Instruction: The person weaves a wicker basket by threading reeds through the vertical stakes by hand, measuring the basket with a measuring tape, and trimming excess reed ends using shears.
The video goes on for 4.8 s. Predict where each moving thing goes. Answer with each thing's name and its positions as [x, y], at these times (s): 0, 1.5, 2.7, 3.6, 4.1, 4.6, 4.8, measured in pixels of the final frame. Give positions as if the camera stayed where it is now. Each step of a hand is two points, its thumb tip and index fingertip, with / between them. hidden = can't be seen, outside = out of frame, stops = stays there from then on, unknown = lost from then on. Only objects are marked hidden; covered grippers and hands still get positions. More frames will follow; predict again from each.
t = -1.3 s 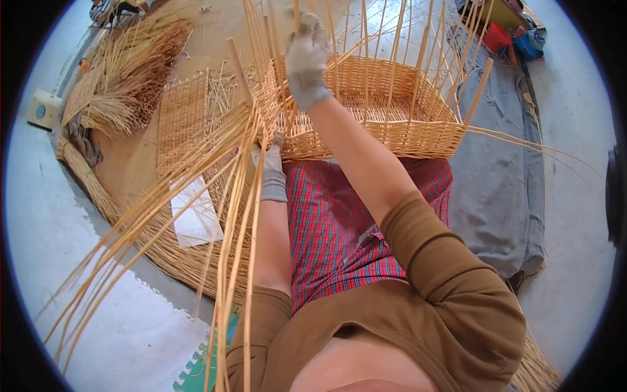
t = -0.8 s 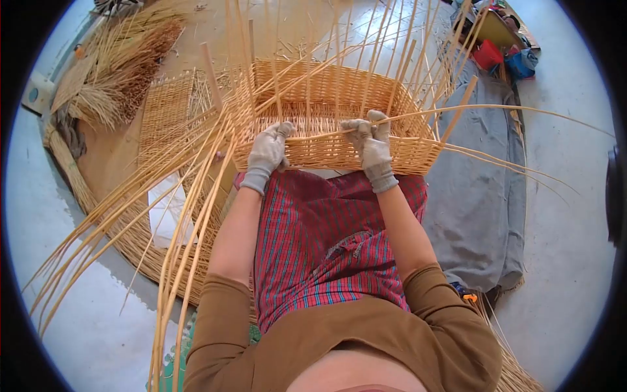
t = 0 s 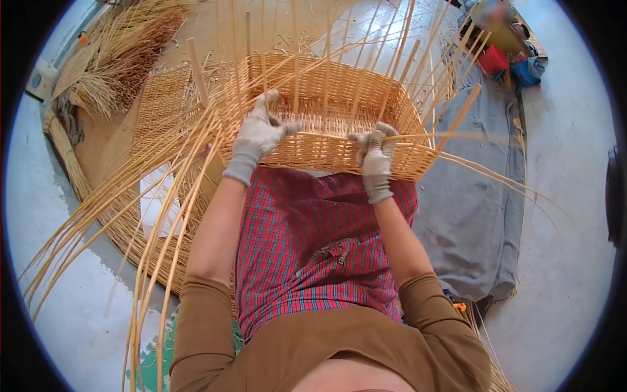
rectangular wicker basket: [325, 116] [334, 120] [363, 128] [331, 120] [342, 123] [325, 117] [332, 124]
long weaving reed: [431, 135] [464, 148] [495, 177] [494, 170] hidden hidden hidden
left hand: [285, 122]/[276, 113] [339, 114]/[318, 98] [403, 105]/[392, 94] [203, 32]/[180, 24] [169, 49]/[179, 49] [278, 133]/[259, 116] [243, 152]/[229, 150]
right hand: [375, 132]/[377, 126] [408, 145]/[412, 137] [470, 156]/[472, 153] [462, 79]/[467, 82] [461, 82]/[464, 83] [430, 137]/[453, 130] [342, 181]/[346, 170]

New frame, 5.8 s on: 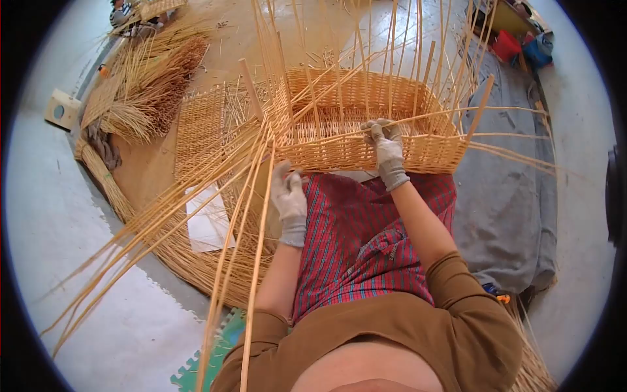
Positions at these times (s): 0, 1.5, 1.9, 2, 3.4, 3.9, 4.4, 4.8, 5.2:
rectangular wicker basket: [362, 122] [367, 120] [376, 122] [379, 125] [371, 128] [377, 126] [370, 122] stops
long weaving reed: [421, 117] [363, 61] [457, 106] [451, 110] [510, 135] stops
long weaving reed: hidden hidden hidden hidden hidden hidden [280, 289] [395, 101] [431, 110]
left hand: [294, 167]/[279, 157] [350, 130]/[348, 138] [363, 111]/[338, 103] [360, 106]/[342, 95] [431, 130]/[425, 134] [302, 173]/[299, 168] [300, 190]/[295, 164] [252, 187]/[254, 175] [303, 157]/[295, 154]
right hand: [374, 124]/[378, 121] [375, 84]/[376, 61] [406, 135]/[406, 131] [428, 135]/[430, 133] [484, 128]/[492, 115] [433, 144]/[445, 128] [289, 276]/[288, 265] [376, 120]/[370, 124] [373, 125]/[370, 121]

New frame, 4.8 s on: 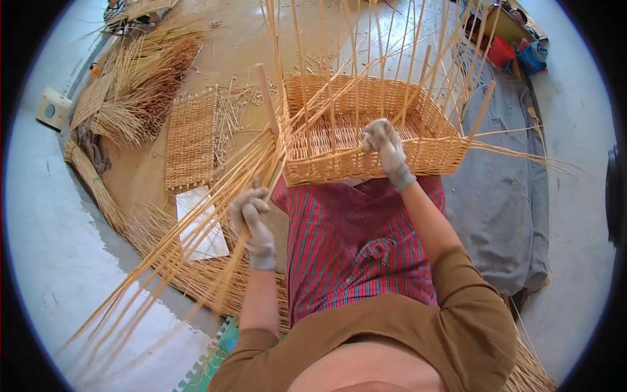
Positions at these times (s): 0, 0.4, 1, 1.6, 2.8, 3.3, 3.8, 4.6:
long weaving reed: [402, 113] [436, 122] [361, 136] [385, 93] [503, 167] [509, 170] [524, 175] [454, 158]
left hand: [252, 200]/[254, 187] [300, 165]/[291, 162] [299, 148]/[292, 153] [341, 144]/[337, 152] [386, 126]/[378, 116] [417, 144]/[409, 143] [448, 144]/[440, 134] [430, 139]/[427, 136]
right hand: [378, 130]/[372, 133] [374, 134]/[372, 131] [363, 138]/[367, 119] [370, 115]/[375, 97] [451, 155]/[453, 153] [476, 155]/[478, 151] [511, 116]/[516, 107] [458, 147]/[458, 136]

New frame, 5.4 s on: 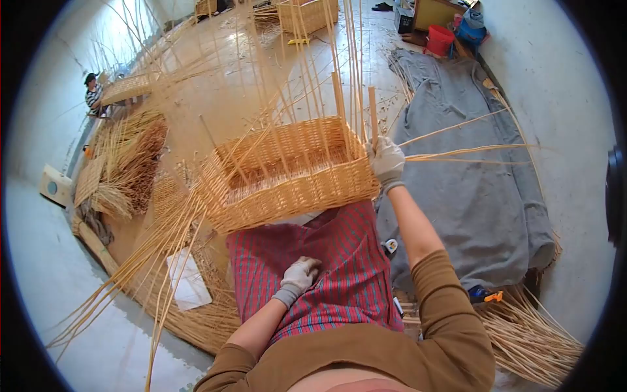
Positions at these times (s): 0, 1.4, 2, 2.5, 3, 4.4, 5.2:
rectangular wicker basket: [289, 174] [281, 172] hidden hidden [255, 181] [262, 174] [271, 178]
long weaving reed: hidden hidden [178, 140] [256, 165] [317, 179] [344, 159] [389, 163]
right hand: [368, 146]/[378, 147] [211, 168]/[246, 154] [174, 158]/[189, 165] [235, 183]/[233, 187] [296, 184]/[305, 181] [324, 157]/[325, 149] [349, 170]/[346, 167]

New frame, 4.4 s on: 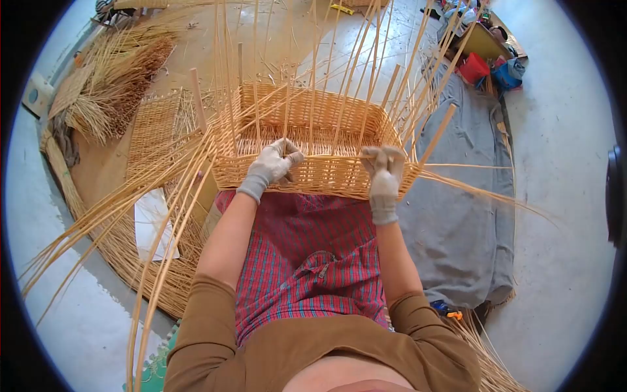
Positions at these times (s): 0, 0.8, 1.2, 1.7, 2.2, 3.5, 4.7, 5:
rectangular wicker basket: [313, 142] [323, 150] [326, 148] [344, 153] [336, 152] [287, 149] [312, 141] [311, 142]
long weaving reed: [402, 159] [433, 177] [390, 136] [455, 180] [395, 78] hidden hidden hidden
long weaving reed: hidden hidden hidden hidden hidden hidden [345, 154] [275, 115]
left hand: [299, 150]/[293, 152] [333, 151]/[329, 145] [343, 144]/[338, 151] [348, 133]/[327, 119] [382, 148]/[379, 156] [211, 195]/[204, 189] [245, 160]/[231, 155] [242, 156]/[233, 158]
right hand: [383, 149]/[384, 140] [393, 168]/[391, 164] [391, 131]/[395, 116] [416, 164]/[414, 159] [407, 110]/[412, 91] [219, 253]/[204, 240] [298, 151]/[296, 143] [269, 132]/[266, 122]

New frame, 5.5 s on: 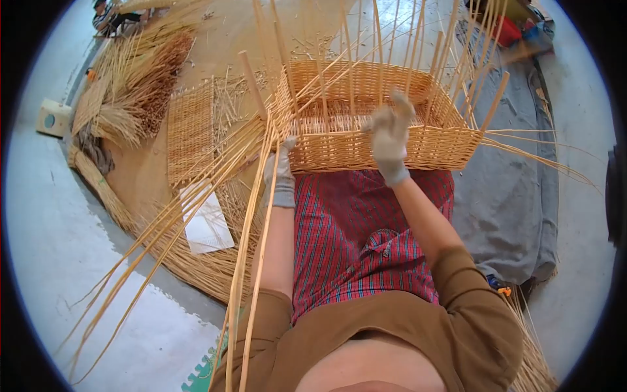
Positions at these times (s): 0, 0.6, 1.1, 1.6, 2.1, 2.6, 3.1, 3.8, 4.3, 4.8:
rectangular wicker basket: [370, 120] [376, 119] [370, 120] [375, 120] [383, 122] [385, 121] [404, 123] [392, 122] [379, 123] [379, 123]
long weaving reed: [421, 98] [330, 68] [481, 144] [426, 84] [508, 155] [536, 142] [528, 142] hidden hidden hidden
long weaving reed: hidden hidden hidden hidden hidden hidden hidden hidden [203, 223] [415, 109]
left hand: [292, 138]/[288, 137] [334, 126]/[331, 134] [346, 115]/[328, 129] [379, 120]/[369, 123] [389, 107]/[384, 100] [421, 121]/[409, 111] [459, 117]/[451, 101] [370, 164]/[366, 146] [276, 163]/[262, 144] [288, 172]/[286, 160]
right hand: [374, 112]/[386, 90] [347, 64]/[347, 30] [423, 131]/[418, 127] [418, 83]/[423, 66] [467, 144]/[467, 141] [480, 125]/[481, 117] [502, 134]/[506, 128] [486, 138]/[495, 125] [274, 239]/[244, 242] [373, 114]/[375, 110]

